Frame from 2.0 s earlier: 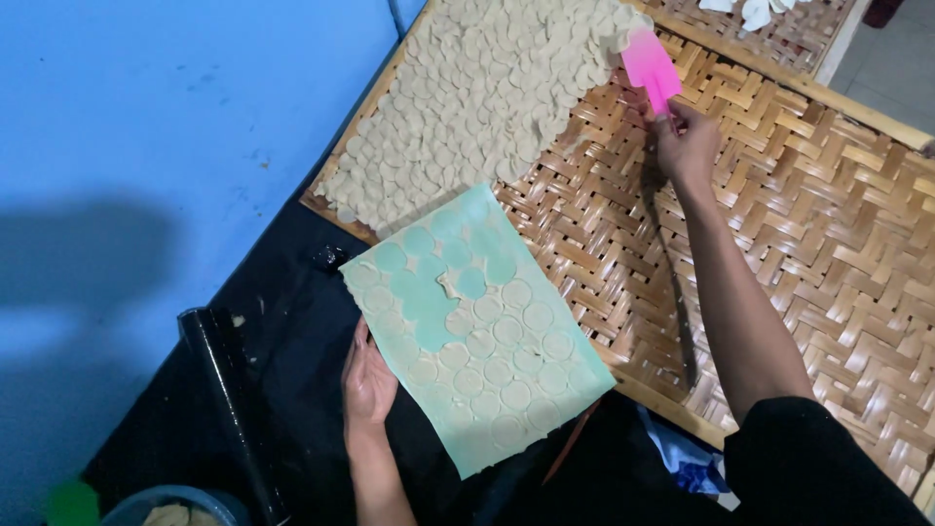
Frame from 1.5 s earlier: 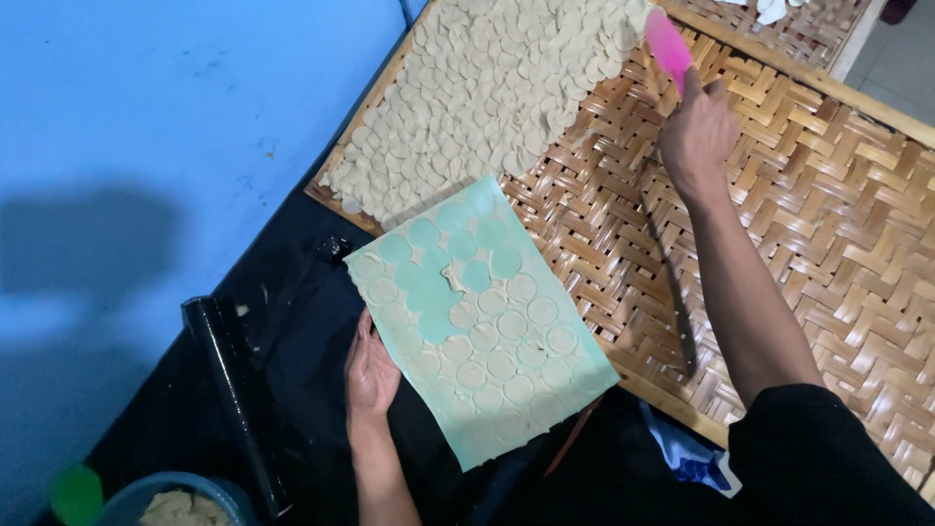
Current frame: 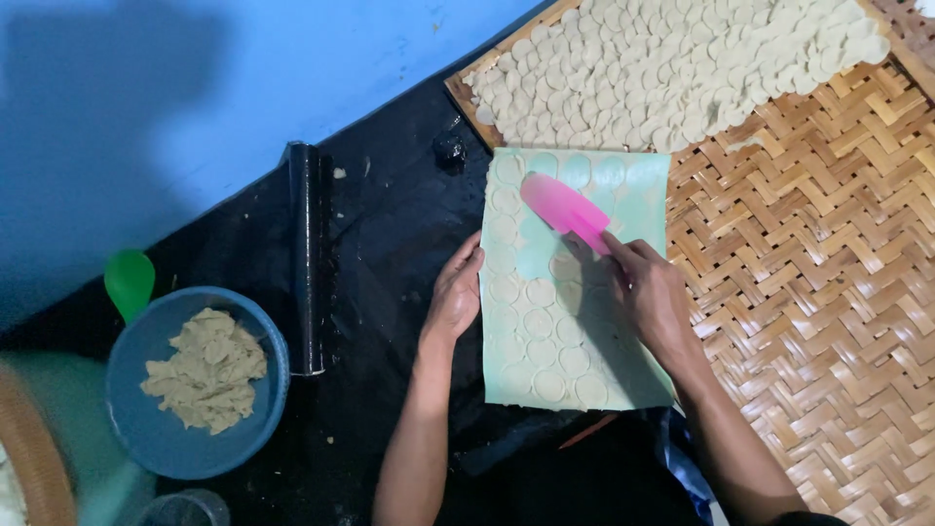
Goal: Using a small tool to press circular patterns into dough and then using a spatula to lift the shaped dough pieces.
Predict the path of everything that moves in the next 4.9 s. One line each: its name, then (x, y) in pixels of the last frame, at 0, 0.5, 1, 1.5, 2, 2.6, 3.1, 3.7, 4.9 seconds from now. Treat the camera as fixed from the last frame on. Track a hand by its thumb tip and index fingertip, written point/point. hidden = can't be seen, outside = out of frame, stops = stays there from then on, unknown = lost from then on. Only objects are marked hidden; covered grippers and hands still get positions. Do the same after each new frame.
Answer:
pink spatula: (573, 213) (557, 209) (572, 208) (574, 224) (580, 223) (580, 228) (721, 177) (879, 102) (569, 244)
round dough piece: (504, 202) (507, 199) (524, 184) (527, 202) (539, 198) (540, 203) (712, 129) (891, 47) hidden
left hand: (480, 250)/(494, 230) (478, 252)/(492, 231) (476, 252)/(490, 232) (476, 242)/(495, 225) (529, 225)/(484, 227) (533, 219)/(477, 230) (530, 224)/(482, 233) (528, 229)/(486, 240) (514, 218)/(477, 223)
right hand: (612, 271)/(601, 235) (601, 250)/(591, 226) (613, 256)/(603, 238) (612, 274)/(604, 251) (610, 269)/(611, 251) (611, 274)/(613, 256) (723, 235)/(734, 216) (869, 148)/(883, 141) (598, 291)/(598, 262)

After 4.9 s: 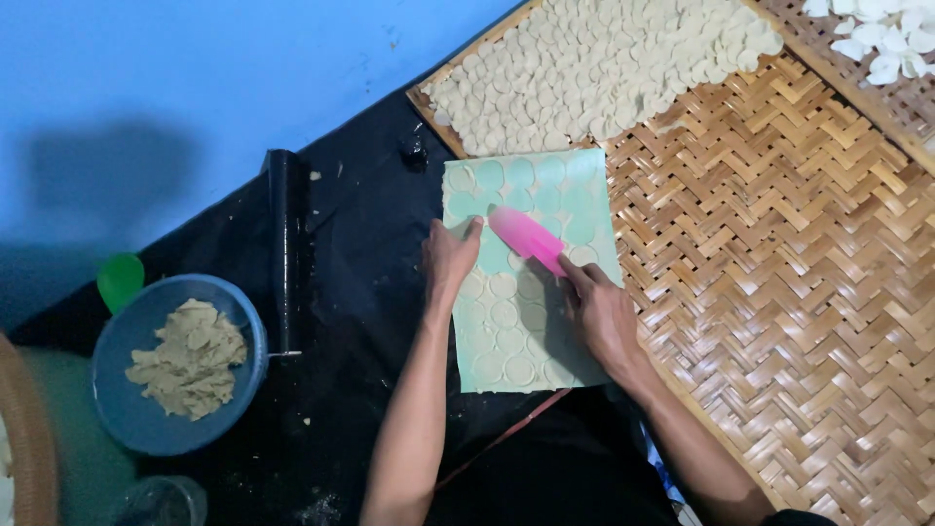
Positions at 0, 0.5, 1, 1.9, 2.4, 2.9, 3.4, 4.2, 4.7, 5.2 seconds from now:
pink spatula: (533, 241) (546, 227) (540, 242) (572, 218) (605, 220) (575, 219) (547, 213) (489, 196) (504, 202) (618, 164)
green sheet with dough circles: (532, 272) (537, 270) (536, 267) (532, 279) (527, 273) (530, 275) (526, 276) (523, 282) (522, 296) (497, 325)
round dough piece: (460, 178) (460, 178) (460, 178) (460, 178) (460, 178) (460, 178) (460, 178) (460, 178) (455, 184) (583, 132)
left hand: (482, 221)/(448, 229) (473, 221)/(461, 230) (489, 233)/(440, 221) (435, 248)/(451, 244) (425, 243)/(436, 232) (429, 244)/(438, 226) (429, 244)/(436, 225) (427, 248)/(435, 228) (421, 261)/(429, 248) (402, 272)/(410, 265)
right hand: (563, 284)/(561, 256) (577, 276)/(576, 247) (570, 289)/(570, 260) (599, 275)/(600, 244) (626, 277)/(637, 250) (605, 267)/(610, 253) (578, 263)/(581, 238) (540, 243)/(521, 211) (547, 247)/(539, 229) (639, 213)/(644, 197)

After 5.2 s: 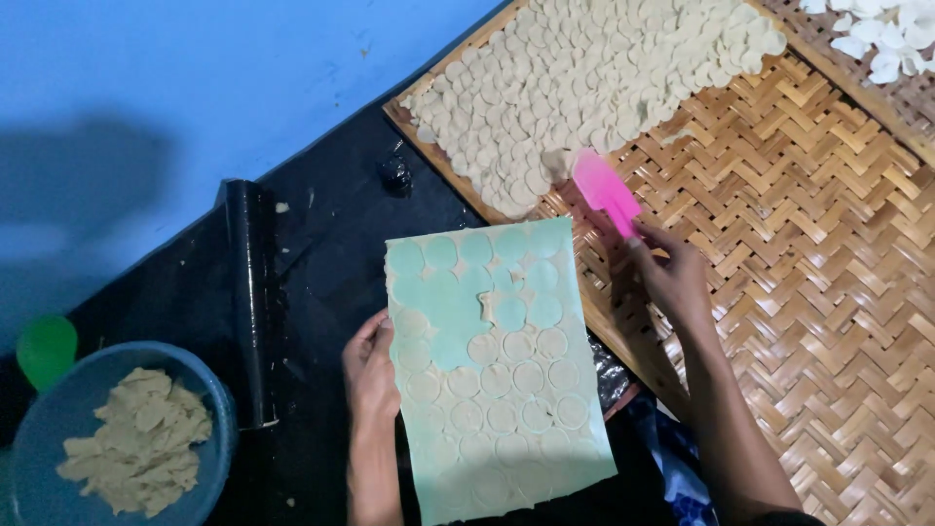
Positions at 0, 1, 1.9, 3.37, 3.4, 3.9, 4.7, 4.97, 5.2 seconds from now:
pink spatula: (608, 193) (472, 291) (514, 254) (621, 194) (619, 195) (604, 186) (485, 306) (474, 317) (468, 324)
green sheet with dough circles: (494, 368) (493, 335) (491, 333) (499, 346) (500, 348) (500, 349) (498, 330) stops
round dough piece: (411, 323) (411, 323) (411, 323) (583, 162) (582, 165) (564, 162) hidden hidden hidden
left hand: (388, 321)/(395, 310) (381, 305)/(389, 292) (377, 305)/(385, 293) (393, 308)/(404, 298) (394, 308)/(404, 298) (392, 311)/(402, 300) (392, 297)/(400, 282) stops
right hand: (633, 244)/(636, 225) (533, 339)/(513, 301) (554, 304)/(552, 277) (640, 247)/(646, 226) (639, 243)/(644, 223) (635, 242)/(633, 211) (546, 347)/(528, 316) (540, 350)/(513, 321) (532, 355)/(511, 331)

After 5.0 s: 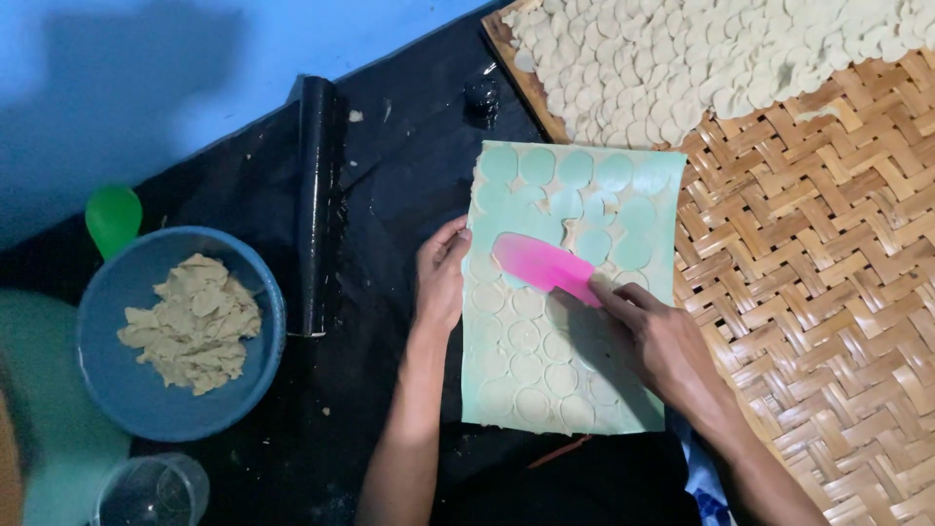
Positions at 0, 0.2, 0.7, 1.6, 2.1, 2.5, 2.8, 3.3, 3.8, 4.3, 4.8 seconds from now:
pink spatula: (551, 269) (541, 276) (603, 237) (763, 165) (718, 215) (696, 283) (694, 310) (660, 276) (579, 228) (610, 224) (534, 245)
green sheet with dough circles: (570, 289) (571, 290) (569, 296) (570, 306) (558, 303) (536, 287) stops
round dough piece: (486, 267) (488, 265) (551, 205) (733, 118) hidden hidden hidden hidden hidden hidden hidden
dough scrap lump: hidden hidden hidden hidden hidden hidden hidden (690, 248) (598, 199) (614, 191) (539, 203)
left hand: (467, 232)/(478, 218) (467, 231)/(478, 217) (469, 236)/(481, 222) (469, 240)/(480, 227) (477, 243)/(487, 232) (449, 239)/(452, 224) (421, 226)/(435, 210) (426, 229)/(437, 209) (428, 229)/(435, 210) (435, 228)/(443, 212) (432, 234)/(448, 218)
right hand: (614, 319)/(593, 283) (603, 322)/(586, 292) (652, 301)/(642, 276) (776, 233)/(790, 202) (739, 282)/(753, 255) (739, 345)/(744, 318) (729, 372)/(733, 351) (690, 330)/(695, 307) (644, 288)/(618, 243) (644, 290)/(648, 254) (618, 317)/(572, 258)

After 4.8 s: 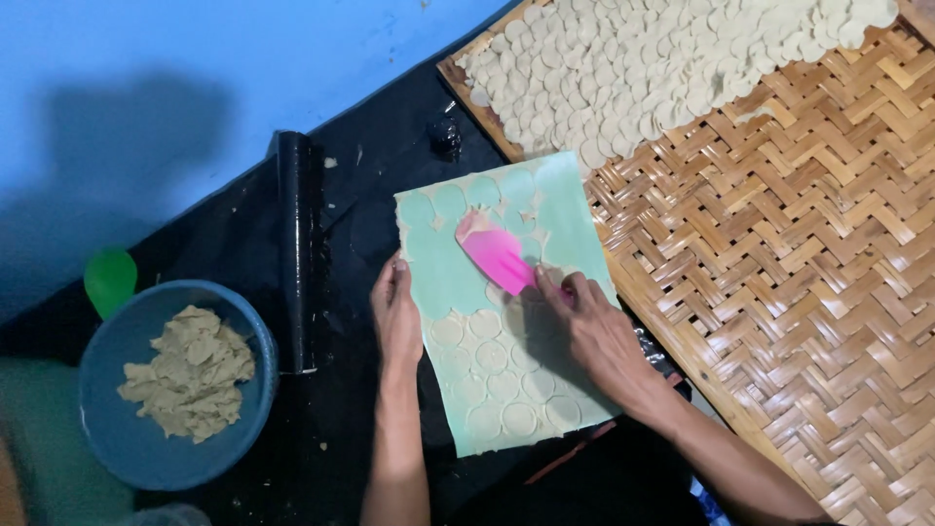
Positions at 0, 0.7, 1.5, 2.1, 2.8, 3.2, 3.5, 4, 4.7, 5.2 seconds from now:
pink spatula: (503, 260) (511, 312) (532, 278) (536, 258) (575, 258) (619, 214) (570, 210) (562, 226) (506, 237) (644, 204)
green sheet with dough circles: (508, 302) (517, 324) (516, 323) (518, 322) (516, 323) (513, 322) (491, 318) (478, 324) (491, 310) (491, 316)
dough scrap lump: (475, 224) (503, 267) (487, 244) (487, 222) (508, 250) (470, 246) stops
left hand: (401, 260)/(416, 243) (434, 275)/(409, 246) (431, 276)/(409, 250) (432, 275)/(410, 249) (429, 275)/(408, 250) (424, 276)/(400, 253) (395, 288)/(345, 258) (491, 242)/(490, 229) (433, 266)/(408, 273) (561, 257)/(580, 248)
right hand: (591, 321)/(540, 268) (579, 393)/(551, 333) (594, 331)/(573, 293) (594, 295)/(578, 312) (625, 311)/(639, 288) (617, 270)/(630, 265) (576, 258)/(574, 244) (575, 273)/(576, 266) (561, 283)/(558, 263) (670, 273)/(667, 270)

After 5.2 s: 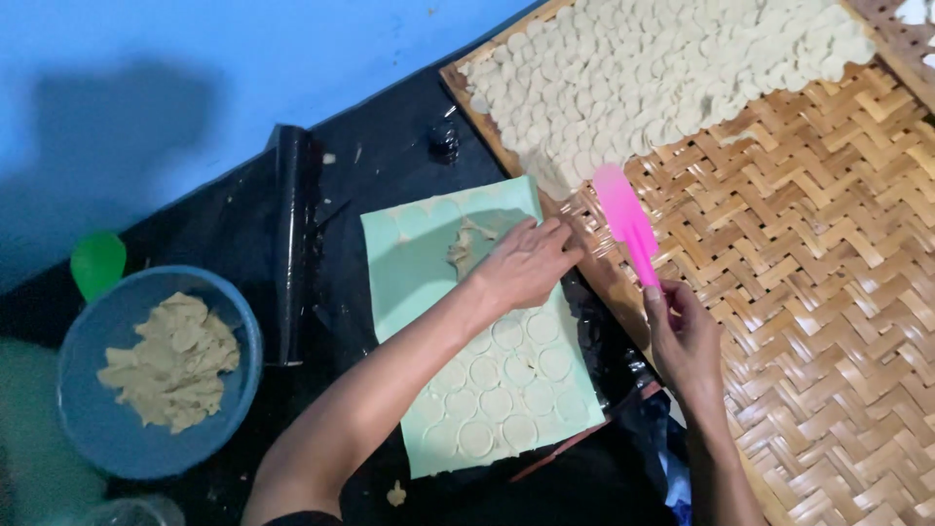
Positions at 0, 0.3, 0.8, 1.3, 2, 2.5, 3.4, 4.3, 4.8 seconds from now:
pink spatula: (628, 224) (622, 233) (622, 242) (696, 217) (609, 235) (530, 279) (529, 272) (519, 289) (539, 310)
green sheet with dough circles: (478, 326) (482, 325) (420, 340) (465, 222) (450, 263) (452, 273) stops
left hand: (548, 271)/(567, 262) (549, 277)/(560, 279) (480, 277)/(502, 272) (402, 119)/(419, 102) (384, 323)/(377, 308) (393, 323)/(379, 304) (404, 326)/(378, 301) stops
right hand: (651, 290)/(648, 288) (646, 295)/(644, 295) (646, 307)/(642, 305) (710, 294)/(693, 289) (630, 297)/(643, 275) (580, 327)/(578, 307) (575, 322)/(569, 291) (571, 333)/(561, 322) (591, 335)/(573, 346)

